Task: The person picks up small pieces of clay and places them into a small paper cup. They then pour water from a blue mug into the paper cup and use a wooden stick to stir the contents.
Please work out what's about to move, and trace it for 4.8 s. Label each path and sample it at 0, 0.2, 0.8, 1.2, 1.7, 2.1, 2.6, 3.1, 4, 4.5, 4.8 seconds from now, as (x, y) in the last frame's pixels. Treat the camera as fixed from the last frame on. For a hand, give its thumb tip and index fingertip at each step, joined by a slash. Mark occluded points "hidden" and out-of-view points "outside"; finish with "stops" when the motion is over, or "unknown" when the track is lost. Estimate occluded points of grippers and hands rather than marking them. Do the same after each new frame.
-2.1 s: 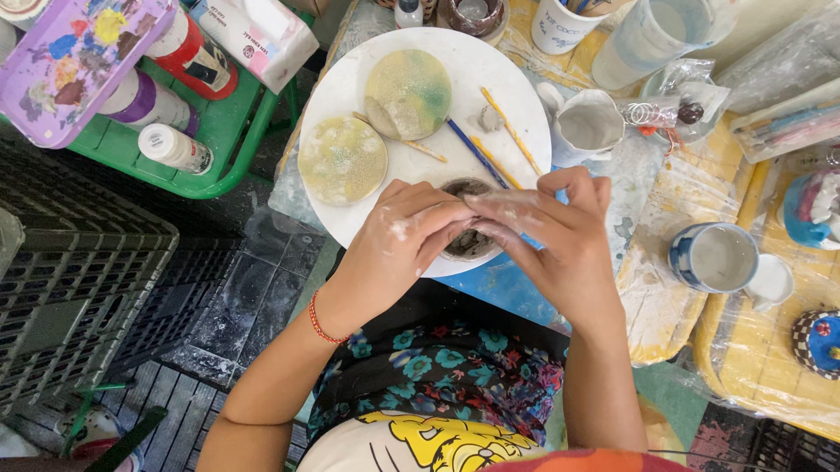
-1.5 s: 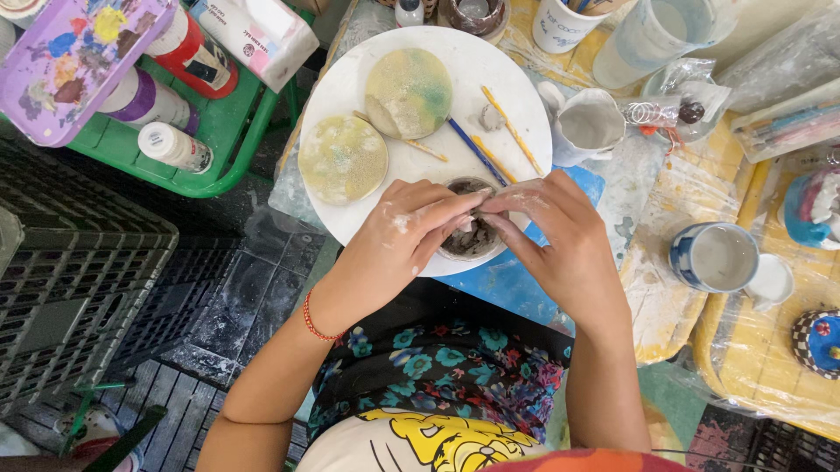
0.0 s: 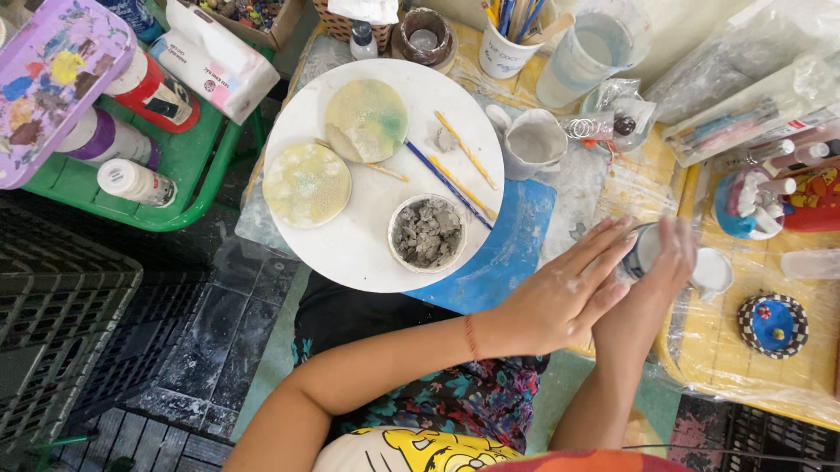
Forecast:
small paper cup of clay: (427, 233) (427, 233) (427, 233) (427, 233) (427, 233) (395, 242) (391, 241) (391, 240) (402, 236) (410, 234) (409, 230)
blue mug: (644, 253) (656, 249) (650, 248) (576, 226) (465, 227) (440, 229) (430, 227) (426, 225) (441, 215) (455, 208) (447, 213)
left hand: (622, 293)/(629, 235) (632, 282)/(635, 235) (631, 287)/(628, 228) (553, 300)/(543, 211) (425, 283)/(385, 189) (434, 276)/(376, 183) (433, 276)/(374, 179) (433, 276)/(376, 179) (441, 274)/(379, 179) (445, 273)/(378, 177) (454, 259)/(378, 178)
right hand: (610, 255)/(665, 220) (629, 245)/(681, 229) (612, 246)/(686, 227) (525, 247)/(632, 181) (434, 265)/(517, 164) (422, 270)/(488, 168) (421, 268)/(473, 168) (419, 267)/(470, 168) (428, 265)/(500, 160) (438, 254)/(512, 160) (433, 250)/(494, 163)

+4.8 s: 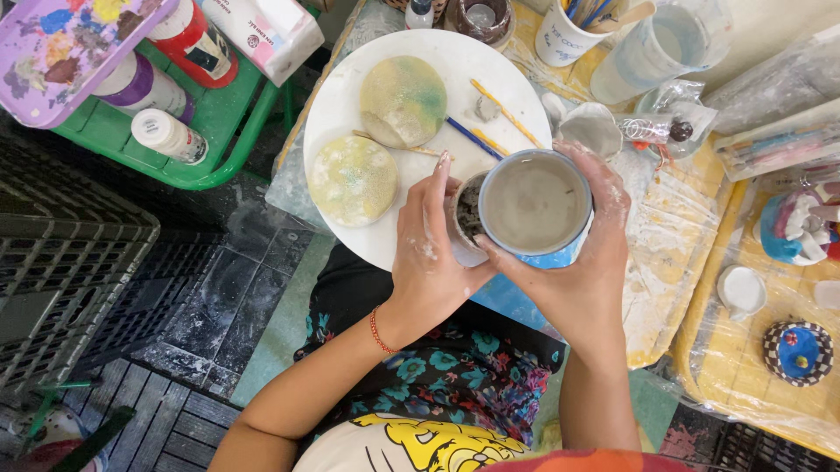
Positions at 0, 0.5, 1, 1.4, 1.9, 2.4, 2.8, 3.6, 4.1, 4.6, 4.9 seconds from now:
small paper cup of clay: (466, 215) (465, 215) (489, 212) (490, 208) (490, 202) (502, 203) (515, 204) (517, 177) (516, 183) stops
blue mug: (534, 205) (530, 204) (589, 202) (617, 234) (649, 232) (686, 232) (703, 230) stops
wooden spatula tool with flared tip: hidden hidden hidden hidden hidden hidden hidden hidden outside (709, 141) outside
left hand: (503, 250)/(441, 156) (504, 257)/(450, 159) (516, 251)/(458, 148) (517, 247)/(462, 141) (519, 240)/(478, 139) (541, 240)/(492, 140) (557, 240)/(509, 143) (556, 216)/(516, 119) (550, 220)/(518, 125) (547, 228)/(487, 115) (546, 228)/(494, 118)
right hand: (488, 239)/(576, 153) (487, 240)/(562, 155) (536, 243)/(633, 170) (563, 246)/(680, 196) (599, 239)/(711, 198) (639, 235)/(751, 206) (630, 203)/(690, 167) outside outside (792, 78)/(761, 77) outside/(795, 51)

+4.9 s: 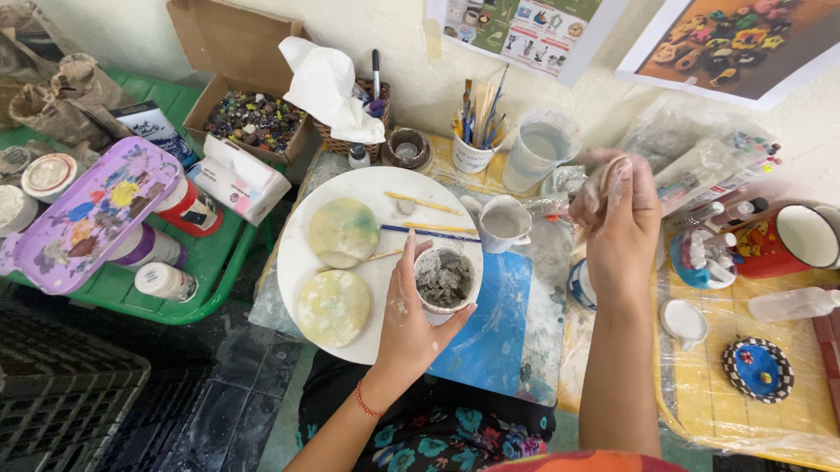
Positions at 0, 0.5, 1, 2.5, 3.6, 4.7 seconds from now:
small paper cup of clay: (444, 279) (447, 277) (445, 277) (439, 282) (424, 299) (419, 305)
wooden spatula tool with flared tip: (604, 177) (556, 243) (516, 283) (500, 277) stops
flat wooden stick: hidden hidden hidden (544, 177) (495, 298) (472, 303)
left hand: (473, 307)/(409, 233) (474, 304)/(414, 234) (475, 302)/(417, 232) (470, 307)/(407, 235) (455, 327)/(409, 265) (448, 333)/(410, 265)
right hand: (621, 166)/(589, 162) (577, 206)/(549, 215) (524, 260)/(536, 253) (587, 169)/(583, 169) (459, 278)/(465, 277) (436, 286)/(443, 282)

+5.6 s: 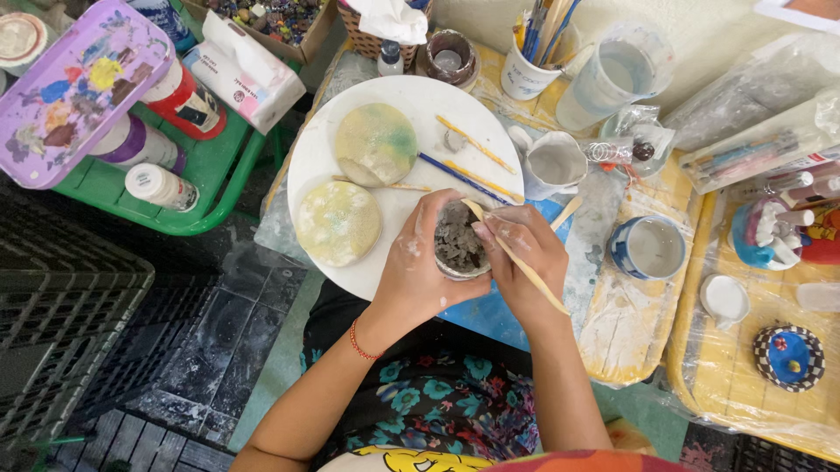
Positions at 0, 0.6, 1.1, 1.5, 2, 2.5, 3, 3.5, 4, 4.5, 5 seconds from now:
small paper cup of clay: (462, 241) (465, 246) (466, 241) (466, 242) (546, 322) (532, 299) (533, 299) (524, 305) stops
flat wooden stick: (517, 260) (512, 250) (538, 272) (527, 263) (576, 306) (552, 294) (542, 303) (531, 294) (520, 292) (524, 294) (529, 297)
left hand: (491, 278)/(460, 195) (490, 279)/(466, 198) (492, 283)/(462, 199) (493, 285)/(461, 200) (556, 374)/(555, 273) (543, 337)/(538, 263) (545, 340)/(540, 264) (537, 343)/(532, 270) stops
right hand: (476, 226)/(490, 222) (469, 240)/(478, 228) (493, 258)/(503, 251) (531, 264)/(517, 276) (748, 358)/(673, 372) (646, 365)/(616, 365) (619, 345)/(605, 357) (612, 324)/(595, 345) (591, 299)/(579, 332) (605, 311)/(584, 340) (615, 304)/(597, 336)

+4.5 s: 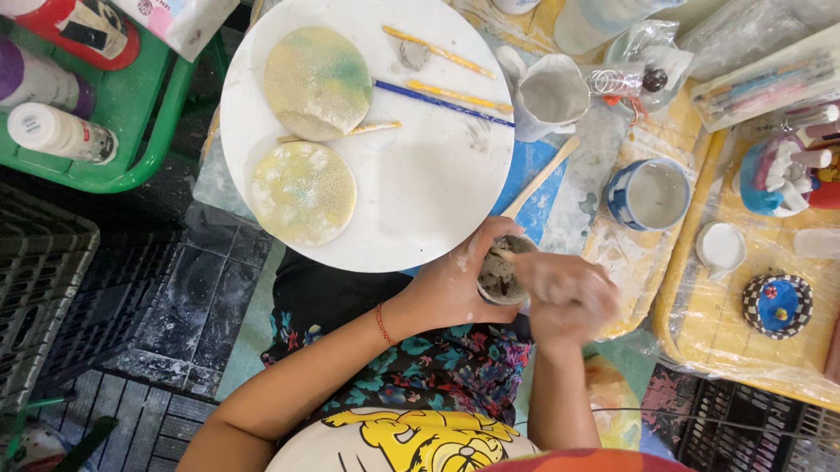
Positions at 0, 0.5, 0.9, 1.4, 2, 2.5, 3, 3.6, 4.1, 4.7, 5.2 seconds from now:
flat wooden stick: (507, 256) (512, 258) (509, 261) (505, 264) (511, 274) (497, 272) (488, 270) (501, 272) (498, 272) (495, 265) (538, 281)
right hand: (600, 277)/(572, 305) (612, 269)/(586, 300) (578, 254)/(565, 293) (611, 279)/(572, 308) (615, 317)/(581, 338) (602, 318)/(562, 330) (567, 276)/(546, 305) (577, 328)/(571, 329) (556, 350)/(554, 344) (587, 276)/(562, 306) (676, 319)/(605, 338)

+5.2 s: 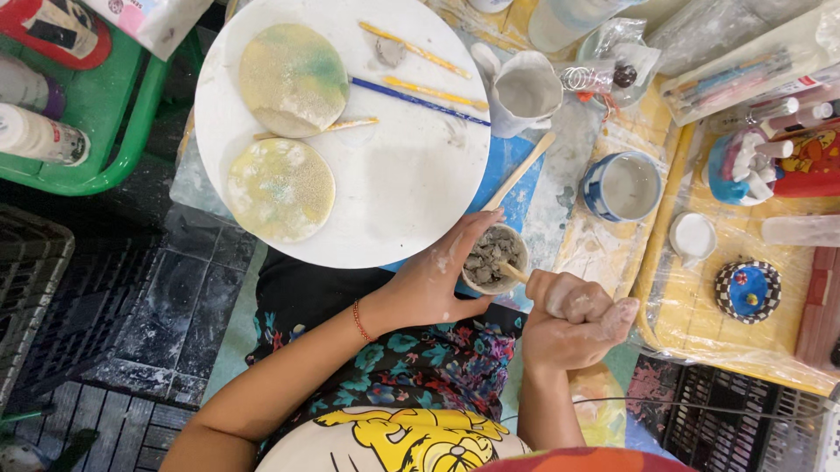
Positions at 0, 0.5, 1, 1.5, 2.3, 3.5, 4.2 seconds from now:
flat wooden stick: (514, 273) (498, 267) (523, 263) (517, 253) (515, 257) (507, 255) (504, 250)
left hand: (493, 305)/(498, 214) (504, 300)/(488, 220) (515, 296)/(501, 220) stops
right hand: (644, 304)/(579, 326) (586, 260)/(547, 292) (629, 304)/(578, 323) (615, 253)/(575, 283) (619, 277)/(573, 307) (611, 286)/(578, 306) (608, 275)/(579, 301)

